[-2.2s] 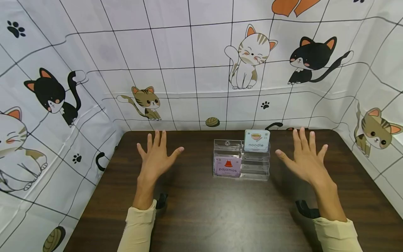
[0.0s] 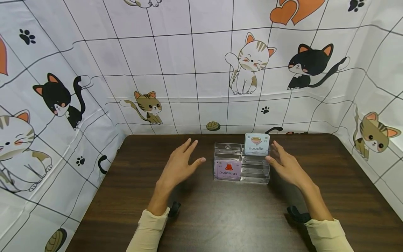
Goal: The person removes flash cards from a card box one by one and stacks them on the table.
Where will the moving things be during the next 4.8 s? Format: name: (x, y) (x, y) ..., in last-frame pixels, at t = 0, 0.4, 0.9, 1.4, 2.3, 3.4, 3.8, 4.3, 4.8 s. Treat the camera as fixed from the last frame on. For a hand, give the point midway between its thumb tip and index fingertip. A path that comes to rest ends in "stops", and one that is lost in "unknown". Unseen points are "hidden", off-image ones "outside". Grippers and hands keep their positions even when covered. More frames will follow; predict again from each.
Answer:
purple pajamas flash card: (228, 170) (228, 170) (228, 170) (228, 170) (228, 170) (228, 168) (227, 167) (226, 164) (224, 162)
left hand: (203, 150) (207, 153) (215, 155) (219, 157) (226, 160) (226, 161) (225, 159) (223, 155) (222, 153)

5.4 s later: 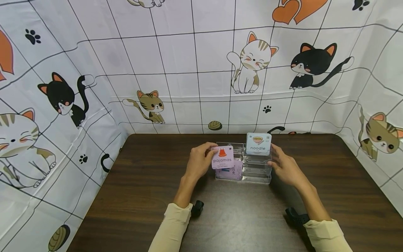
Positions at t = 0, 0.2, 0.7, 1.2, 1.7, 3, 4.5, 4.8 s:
purple pajamas flash card: (222, 157) (221, 156) (218, 159) (212, 158) (202, 157) (180, 156) (181, 163) (183, 167)
left hand: (219, 148) (217, 147) (215, 149) (208, 148) (199, 147) (176, 147) (178, 154) (180, 158)

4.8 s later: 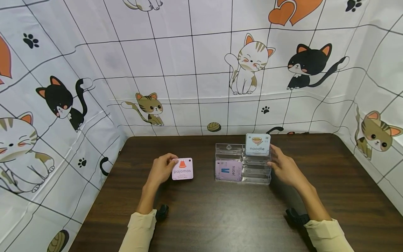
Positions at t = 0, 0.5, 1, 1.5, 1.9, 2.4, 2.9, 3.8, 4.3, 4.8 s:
left hand: (180, 159) (180, 162) (179, 162) (179, 159) (185, 157) (190, 156) (197, 156) (209, 158) (218, 157) (224, 158)

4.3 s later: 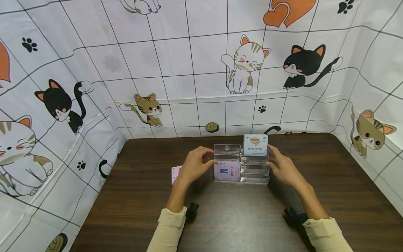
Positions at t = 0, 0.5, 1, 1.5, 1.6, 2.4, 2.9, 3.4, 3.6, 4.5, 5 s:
purple jeans flash card: (227, 171) (227, 171) (227, 171) (227, 171) (227, 171) (227, 170) (226, 168) (224, 161) (223, 159) (223, 158) (220, 160)
left hand: (216, 157) (222, 158) (226, 158) (224, 158) (223, 158) (224, 162) (223, 159) (221, 153) (219, 150) (218, 148) (215, 149)

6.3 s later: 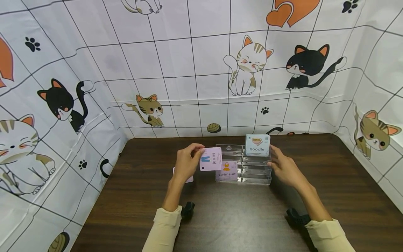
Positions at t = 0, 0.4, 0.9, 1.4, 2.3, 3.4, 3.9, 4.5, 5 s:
purple jeans flash card: (211, 159) (208, 159) (204, 159) (200, 159) (196, 159) (188, 160) (186, 161) (180, 162) (176, 163)
left hand: (206, 149) (202, 149) (199, 149) (195, 149) (191, 149) (183, 151) (180, 151) (175, 154) (171, 154)

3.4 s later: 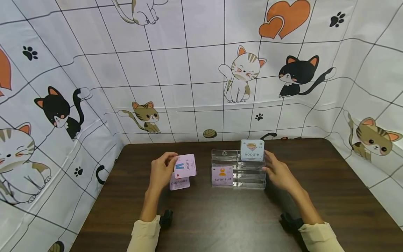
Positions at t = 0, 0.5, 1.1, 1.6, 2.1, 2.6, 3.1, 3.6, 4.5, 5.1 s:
purple jeans flash card: (184, 166) (182, 166) (177, 168) (173, 168) (174, 169) (175, 169) (177, 170) (177, 175) (180, 177) (180, 177)
left hand: (179, 156) (176, 157) (171, 159) (167, 159) (168, 160) (169, 160) (171, 161) (172, 164) (173, 161) (184, 160)

